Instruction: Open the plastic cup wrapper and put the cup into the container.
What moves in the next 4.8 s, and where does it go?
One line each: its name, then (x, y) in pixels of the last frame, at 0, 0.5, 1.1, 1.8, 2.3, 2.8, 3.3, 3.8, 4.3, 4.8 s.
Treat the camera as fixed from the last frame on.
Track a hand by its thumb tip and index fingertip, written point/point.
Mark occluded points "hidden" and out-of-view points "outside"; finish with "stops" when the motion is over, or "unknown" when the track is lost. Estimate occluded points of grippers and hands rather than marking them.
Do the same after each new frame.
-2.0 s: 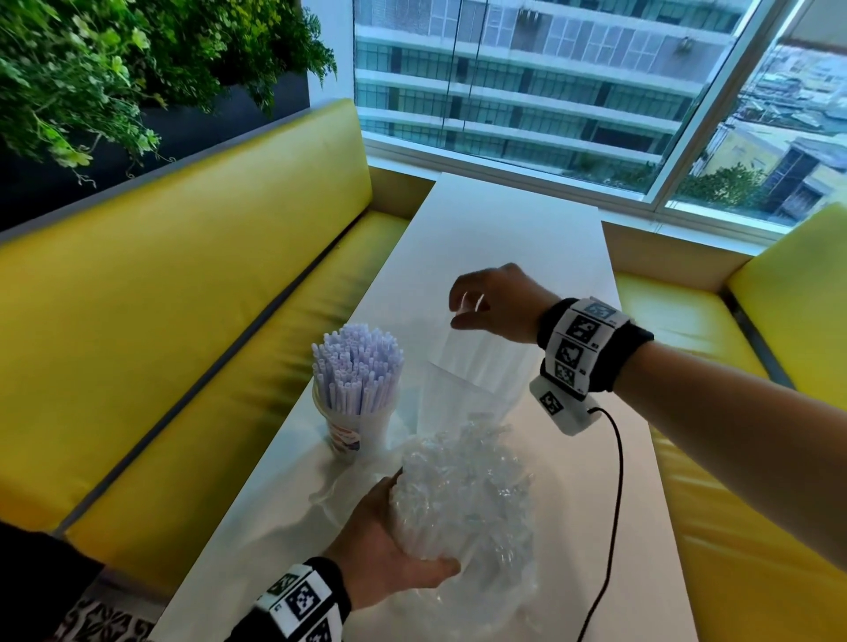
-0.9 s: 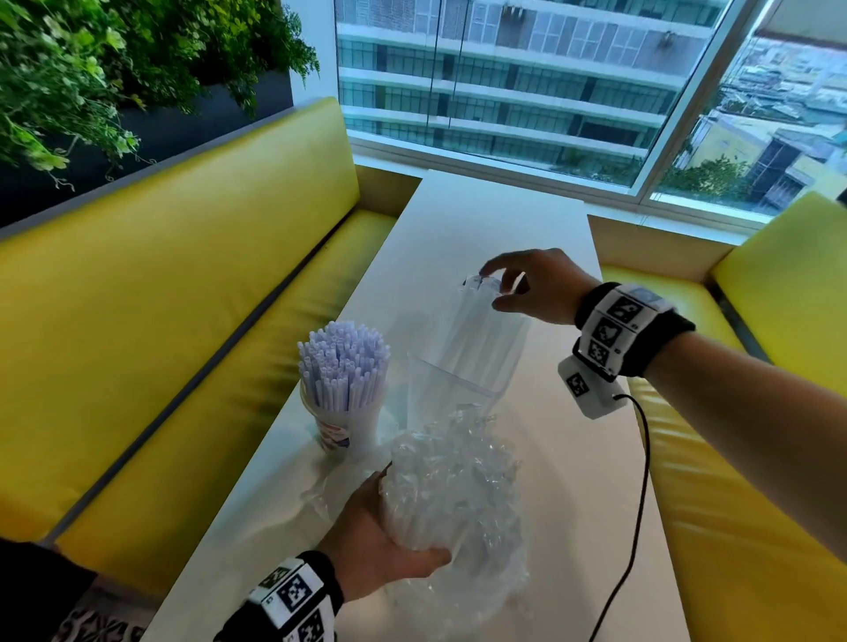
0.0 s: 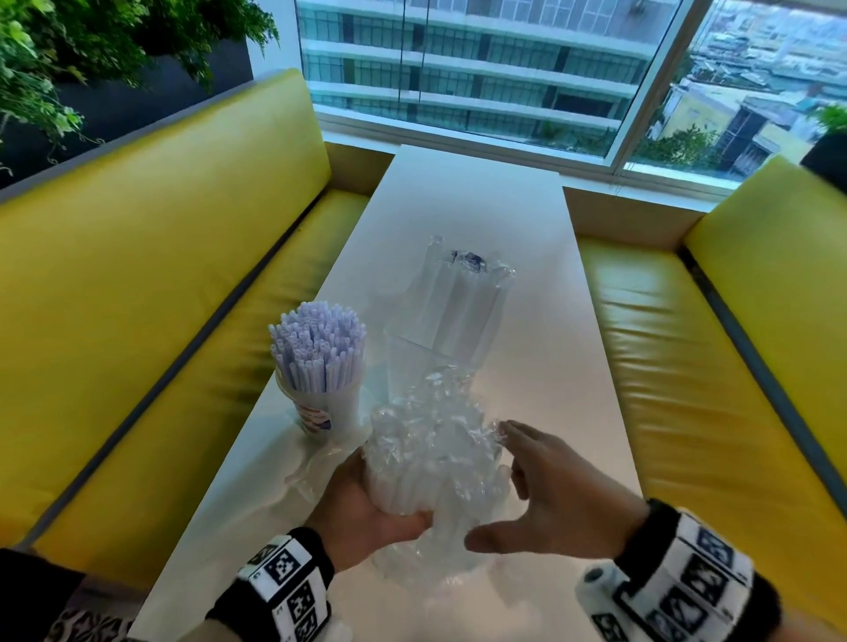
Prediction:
bundle of clear wrapped straws: (434, 450) (427, 455) (422, 459) (427, 452) (432, 451) (432, 452) (433, 451) (432, 453) (421, 444) (409, 452)
handful of clear wrapped straws: hidden (503, 472) (532, 433) (493, 277) hidden hidden hidden hidden hidden hidden
right hand: (466, 546)/(477, 462) (472, 496)/(481, 474) (515, 424)/(507, 391) (476, 262)/(486, 248) (447, 310)/(461, 239) (447, 310)/(446, 261) (427, 271)/(422, 243) (429, 262)/(424, 233) (436, 540)/(475, 362) (452, 480)/(460, 453)

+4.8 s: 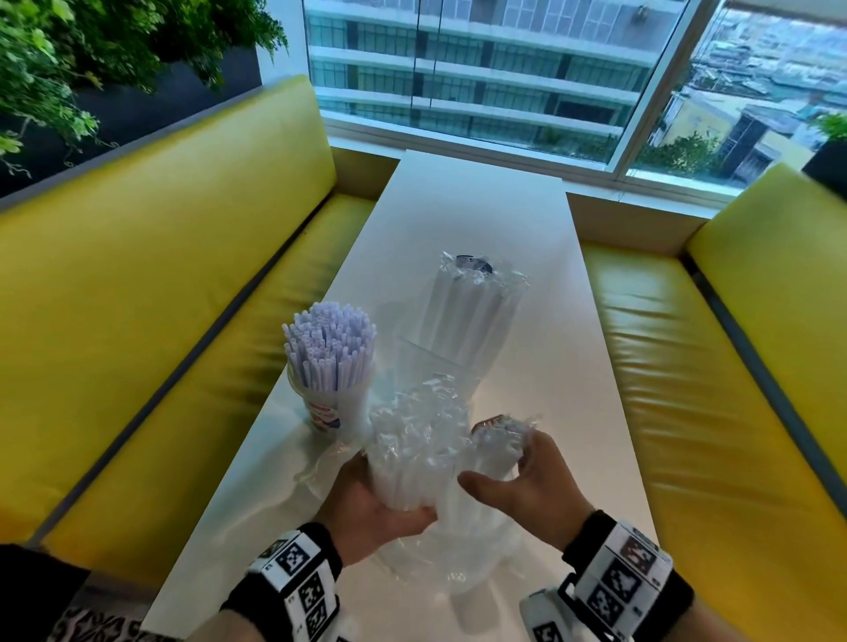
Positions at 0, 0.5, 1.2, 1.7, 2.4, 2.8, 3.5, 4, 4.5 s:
handful of clear wrapped straws: (495, 457) (518, 449) (556, 241) (483, 316) hidden hidden hidden hidden hidden
right hand: (462, 476)/(469, 450) (483, 444)/(500, 432) (546, 194)/(575, 155) (453, 318)/(475, 303) (460, 311)/(458, 268) (476, 499)/(501, 354) (451, 497)/(446, 423) (457, 478)/(446, 425) (450, 443)/(461, 441)

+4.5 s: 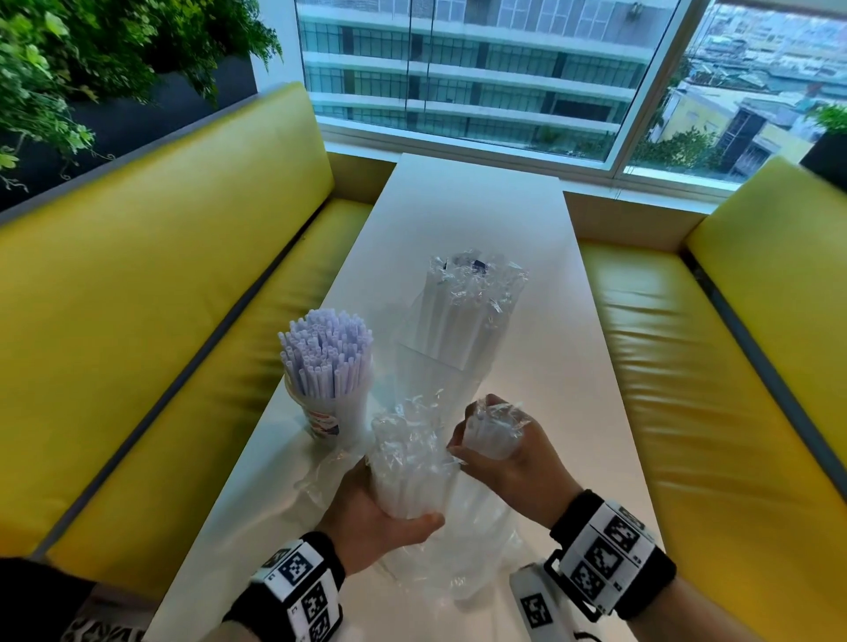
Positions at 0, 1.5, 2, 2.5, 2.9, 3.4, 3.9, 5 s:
handful of clear wrapped straws: (486, 450) (516, 252) (481, 304) hidden hidden hidden hidden hidden
right hand: (448, 448)/(459, 446) (493, 231)/(512, 199) (456, 309)/(484, 240) (467, 317)/(449, 296) (436, 345)/(441, 272) (403, 318)/(404, 313) (445, 317)/(433, 291) (433, 506)/(432, 464)

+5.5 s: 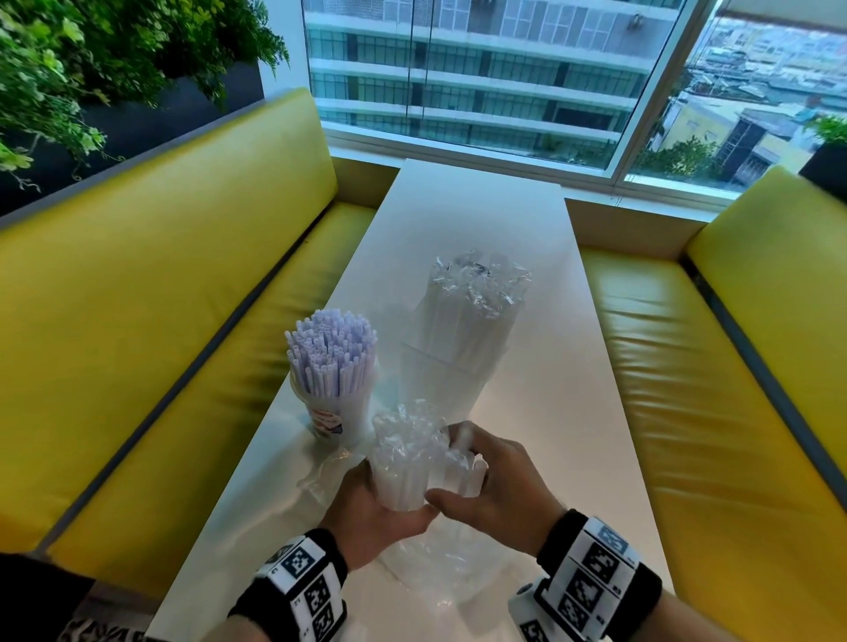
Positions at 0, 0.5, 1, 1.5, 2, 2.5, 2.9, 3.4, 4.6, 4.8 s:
handful of clear wrapped straws: (461, 473) (470, 456) (470, 456) (485, 439) (548, 206) (499, 250) (468, 311) hidden hidden hidden
left hand: (446, 507)/(423, 450) (436, 515)/(418, 461) (439, 511)/(415, 456) (442, 505)/(409, 466) (441, 505)/(410, 464) (440, 504)/(414, 465) (439, 505)/(417, 466) (440, 504)/(417, 465) (439, 504)/(412, 466) (437, 507)/(408, 467)
right hand: (430, 494)/(439, 453) (439, 468)/(441, 446) (448, 476)/(441, 455) (461, 447)/(466, 431) (526, 184)/(535, 171) (477, 237)/(478, 219) (444, 326)/(462, 274) (428, 338)/(433, 287) (446, 314)/(409, 304) (469, 389)/(415, 355)

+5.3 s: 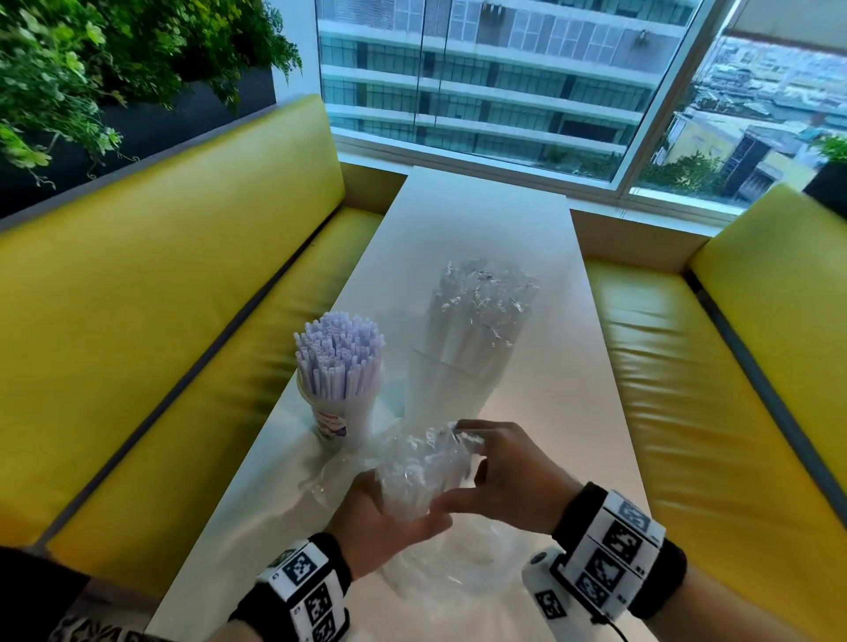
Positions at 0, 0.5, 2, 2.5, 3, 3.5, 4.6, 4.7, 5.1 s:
bundle of clear wrapped straws: (417, 474) (399, 468) (402, 469) (404, 471) (405, 473) (405, 476) (405, 472) (413, 476) (405, 484)
handful of clear wrapped straws: hidden (473, 460) (456, 314) hidden hidden hidden hidden hidden hidden
left hand: (451, 525)/(437, 472) (435, 506)/(432, 480) (436, 505)/(429, 491) (434, 505)/(429, 491) (435, 507)/(429, 493) (437, 509)/(430, 494) (441, 510)/(428, 486) (445, 520)/(428, 481) (454, 520)/(436, 477)
right hand: (430, 499)/(435, 464) (451, 479)/(456, 472) (444, 280)/(463, 203) (445, 319)/(447, 250) (440, 366)/(437, 296) (417, 329)/(421, 309) (436, 462)/(404, 392) (424, 509)/(394, 433) (427, 491)/(422, 471)

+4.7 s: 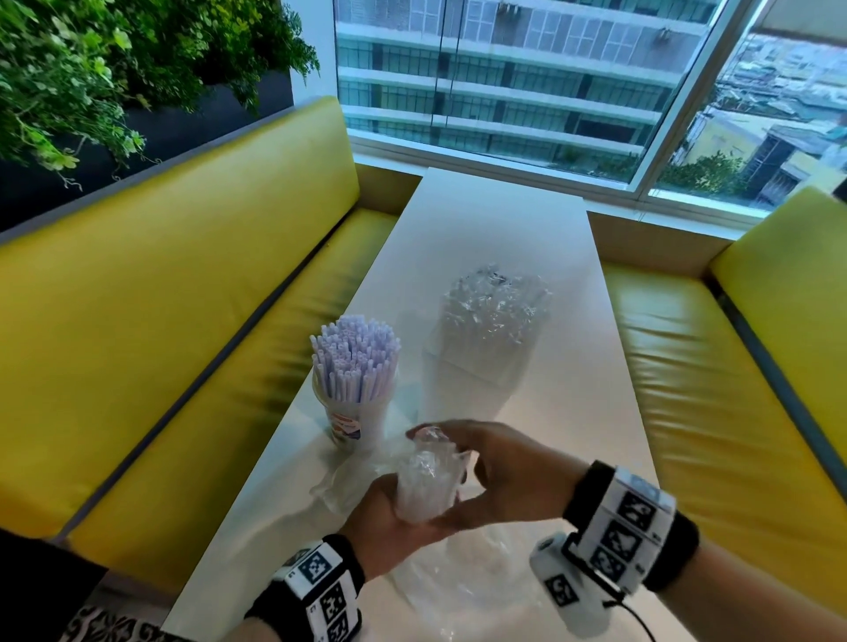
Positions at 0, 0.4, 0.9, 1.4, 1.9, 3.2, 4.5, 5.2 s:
bundle of clear wrapped straws: (427, 482) (419, 491) (411, 487) (413, 488) (421, 486) (423, 486) (427, 489) (458, 476)
handful of clear wrapped straws: hidden (465, 477) (472, 480) (487, 464) (577, 256) hidden hidden hidden
left hand: (460, 528)/(443, 488) (469, 529)/(451, 484) (459, 515)/(447, 477) (447, 519)/(446, 486) (447, 513)/(455, 517) (452, 510)/(459, 514) (454, 513)/(461, 517) (475, 565)/(453, 451)
right hand: (440, 517)/(410, 438) (443, 499)/(438, 478) (438, 500)/(445, 498) (455, 477)/(452, 464) (554, 242)/(557, 232) (489, 310)/(497, 239) (468, 341)/(470, 325) (430, 509)/(422, 488)

